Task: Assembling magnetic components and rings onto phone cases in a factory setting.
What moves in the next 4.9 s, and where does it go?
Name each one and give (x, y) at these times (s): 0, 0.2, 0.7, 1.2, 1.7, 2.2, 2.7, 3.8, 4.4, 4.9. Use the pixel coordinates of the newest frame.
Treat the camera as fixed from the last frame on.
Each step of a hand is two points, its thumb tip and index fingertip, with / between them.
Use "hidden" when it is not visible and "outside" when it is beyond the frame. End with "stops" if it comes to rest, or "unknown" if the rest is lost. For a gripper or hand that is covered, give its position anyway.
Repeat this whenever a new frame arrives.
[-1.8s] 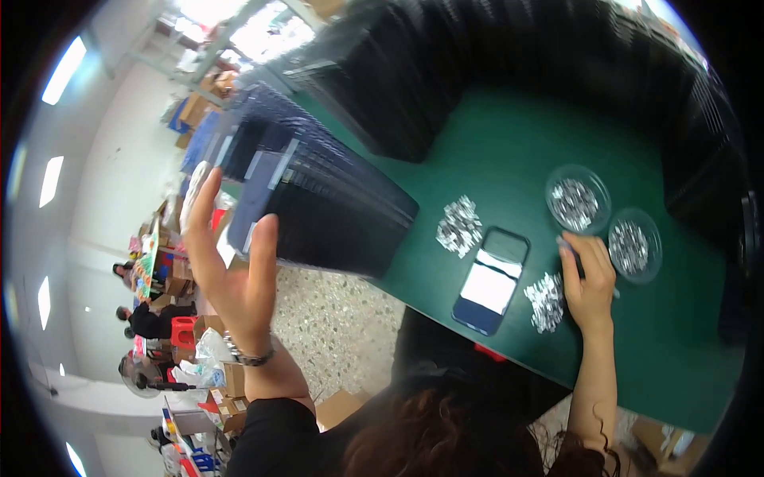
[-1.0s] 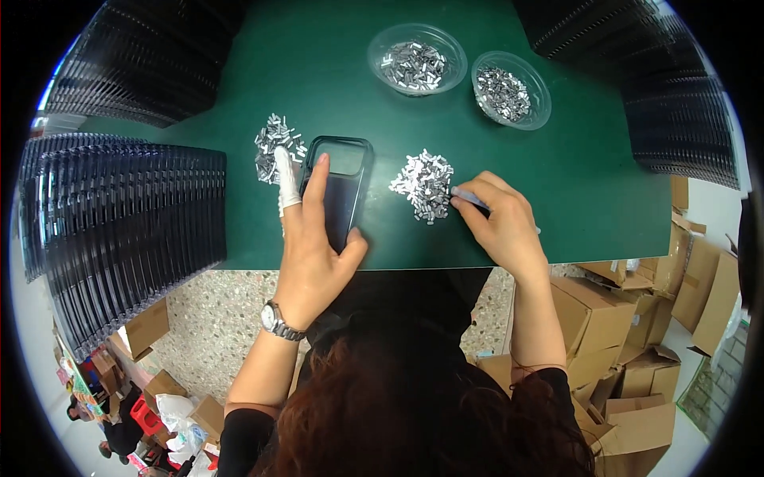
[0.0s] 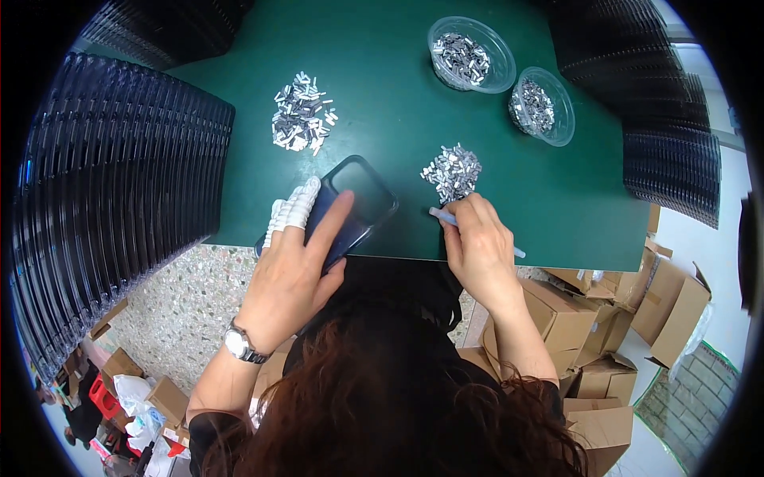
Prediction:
translucent blue phone case: (334, 215) (317, 180) (346, 212) (367, 235) (361, 246) (353, 249) (352, 258) (322, 245) (350, 249) (344, 246)
pale blue pen tool: (476, 231) (478, 230) (445, 181) (455, 165) (446, 180) (429, 182) (458, 194) (380, 131) (402, 174) (407, 178)
left hand: (335, 264)/(337, 193) (310, 230)/(328, 174) (319, 180)/(323, 169) (350, 184)/(348, 183) (356, 199)/(353, 201) (349, 214)/(343, 218) (330, 212)/(331, 211) (287, 215)/(295, 213) (326, 206)/(323, 208) (345, 201)/(324, 206)
right hand: (450, 222)/(451, 214) (454, 221)/(452, 209) (419, 179)/(418, 160) (413, 179)/(418, 175) (416, 197)/(412, 181) (400, 201)/(406, 189) (397, 207)/(406, 199) (346, 146)/(344, 136) (370, 192)/(370, 182) (374, 196)/(371, 185)

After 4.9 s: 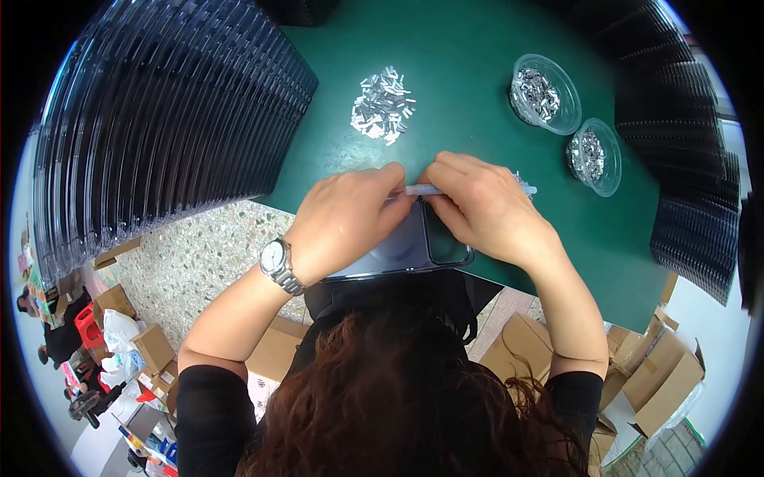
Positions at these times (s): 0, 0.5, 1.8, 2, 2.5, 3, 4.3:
translucent blue phone case: (392, 238) (406, 239) hidden (94, 60) hidden hidden hidden
pale blue pen tool: (470, 190) (494, 200) (558, 173) (550, 169) (551, 170) (552, 173) (545, 165)
stack of blue phone cases: (170, 119) (170, 119) (170, 119) (170, 119) (170, 119) (170, 119) (166, 46)
right hand: (436, 198)/(436, 187) (436, 205)/(437, 192) (531, 149)/(536, 128) (521, 148)/(525, 129) (524, 149)/(527, 131) (526, 151)/(530, 134) (519, 147)/(520, 131)

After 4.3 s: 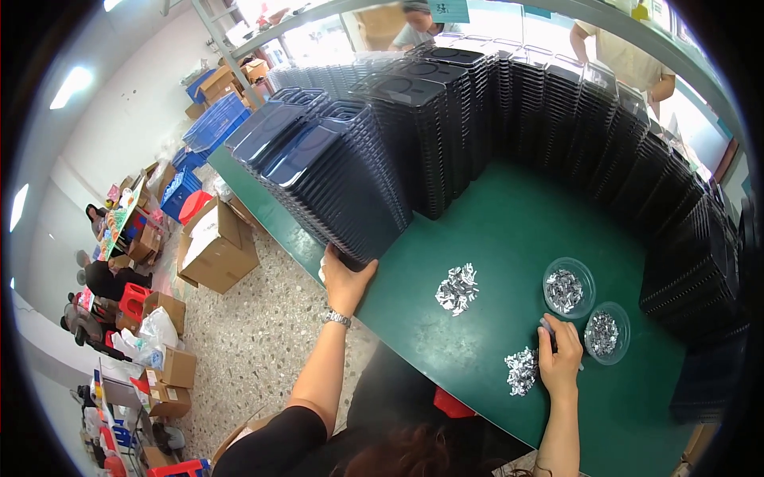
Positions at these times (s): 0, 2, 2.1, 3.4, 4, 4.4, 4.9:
pale blue pen tool: (561, 343) (327, 426) (330, 423) (388, 273) (362, 250) (341, 242) (355, 207)
stack of blue phone cases: (346, 193) (345, 189) (353, 184) (360, 186) (335, 172) (325, 169) (338, 139)
stack of blue phone cases: (275, 137) (275, 137) (275, 137) (314, 167) (291, 148) (280, 140) (299, 122)
stack of blue phone cases: (253, 125) (253, 125) (253, 125) (274, 143) (263, 120) (258, 113) (276, 95)
left hand: (374, 261)/(329, 241) (369, 263)/(317, 244) (370, 261)/(318, 243) (281, 201)/(302, 193) (273, 184)/(293, 178) (278, 182)/(294, 178) (284, 154)/(302, 152)
right hand: (544, 330)/(547, 318) (226, 461)/(185, 398) (219, 453)/(175, 388) (381, 236)/(398, 227) (352, 214)/(378, 212) (336, 205)/(368, 204) (352, 172)/(376, 175)

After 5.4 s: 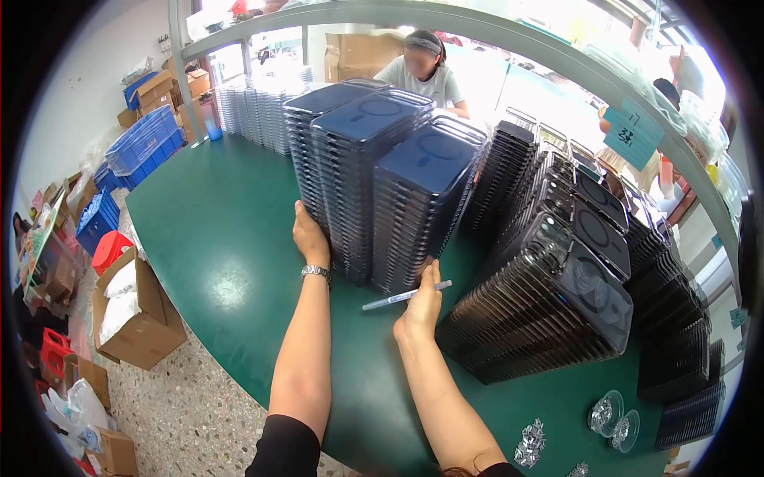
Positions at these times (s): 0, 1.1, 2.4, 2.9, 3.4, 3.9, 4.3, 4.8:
pale blue pen tool: (406, 296) (426, 273) (641, 462) (647, 439) (633, 430) stops
stack of blue phone cases: (418, 209) (435, 196) (520, 191) stops
stack of blue phone cases: (358, 185) (385, 170) (441, 170) stops
stack of blue phone cases: (313, 155) (340, 147) (342, 96) stops
left hand: (293, 202)/(306, 203) (346, 207)/(318, 205) (341, 255)/(319, 229) (357, 376)/(359, 357) (729, 342)/(724, 328) (737, 300)/(731, 296) unknown
right hand: (427, 264)/(430, 259) (447, 245)/(436, 239) (663, 432)/(645, 431) (665, 411)/(660, 408) (650, 405)/(641, 405) stops

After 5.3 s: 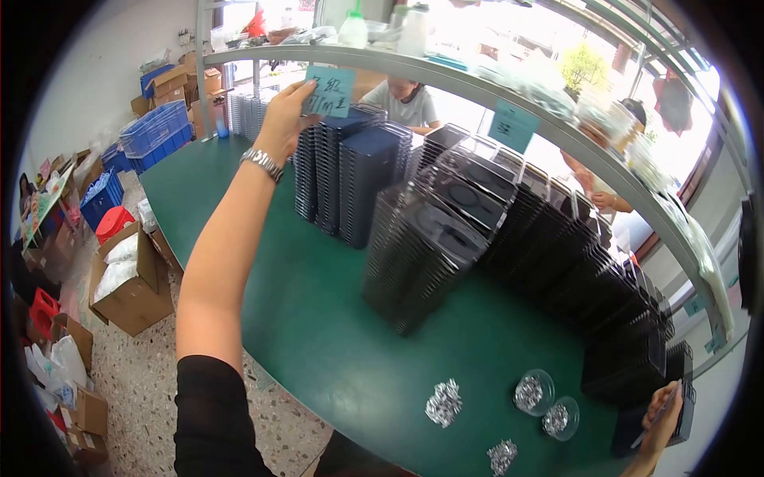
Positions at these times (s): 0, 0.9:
pale blue pen tool: (654, 420) (442, 81)
blue handwritten sticky note: (328, 92) (373, 79)
left hand: (314, 82)/(320, 84) (362, 66)/(363, 70)
right hand: (681, 385)/(667, 390) (442, 83)/(444, 78)

